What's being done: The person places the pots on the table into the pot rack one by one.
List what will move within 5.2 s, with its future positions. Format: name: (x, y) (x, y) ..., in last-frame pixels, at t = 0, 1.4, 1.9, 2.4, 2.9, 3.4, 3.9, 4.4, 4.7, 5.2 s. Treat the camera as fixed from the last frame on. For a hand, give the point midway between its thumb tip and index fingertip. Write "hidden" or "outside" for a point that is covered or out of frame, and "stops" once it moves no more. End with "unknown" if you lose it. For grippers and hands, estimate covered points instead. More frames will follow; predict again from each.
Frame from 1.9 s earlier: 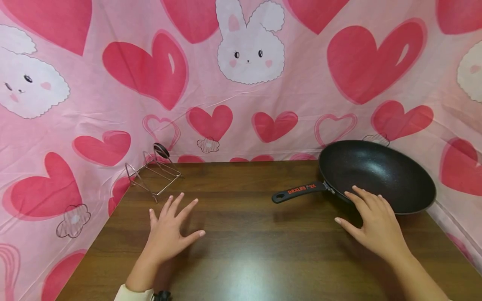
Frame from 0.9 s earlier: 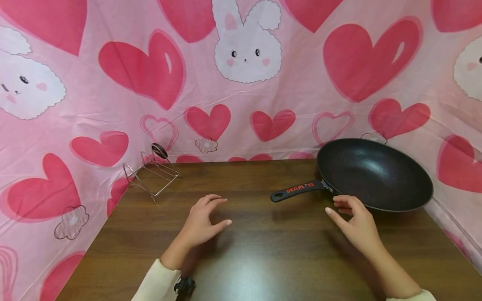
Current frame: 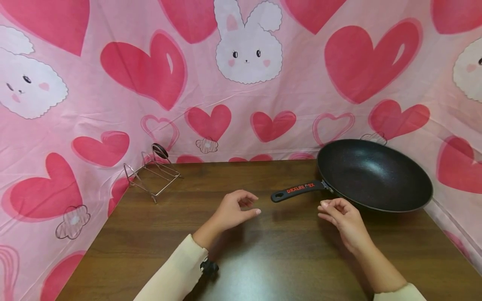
black wok with handle: (373, 176) (373, 175) (368, 172) (364, 170) (363, 171) (364, 160) (358, 146) (331, 133) (312, 131) (296, 130)
left hand: (259, 208) (289, 203) (298, 218) (307, 235) (313, 244) (318, 261) (316, 258) (313, 254) (309, 251) (298, 251)
right hand: (327, 207) (315, 191) (319, 197) (323, 206) (326, 212) (329, 218) (319, 218) (305, 215) (297, 212) (288, 213)

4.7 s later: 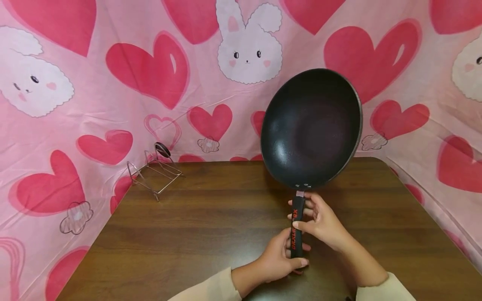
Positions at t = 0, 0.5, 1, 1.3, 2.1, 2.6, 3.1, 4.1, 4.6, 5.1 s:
black wok with handle: (311, 130) (295, 129) (289, 130) (278, 128) (219, 125) (196, 123) (168, 115) (124, 134) (124, 146) (124, 151)
left hand: (308, 249) (297, 249) (293, 251) (287, 247) (263, 236) (247, 224) (231, 213) (203, 214) (203, 219) (198, 215)
right hand: (296, 210) (288, 211) (278, 213) (271, 210) (240, 203) (223, 195) (206, 188) (174, 192) (172, 201) (172, 199)

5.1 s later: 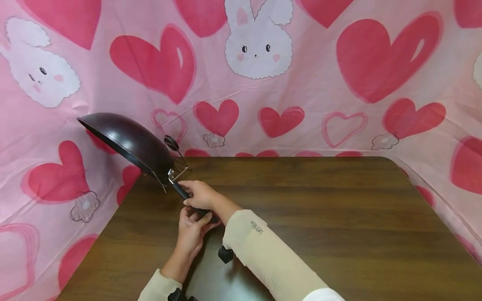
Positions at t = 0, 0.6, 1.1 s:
right hand: (178, 194) (185, 200) (194, 198)

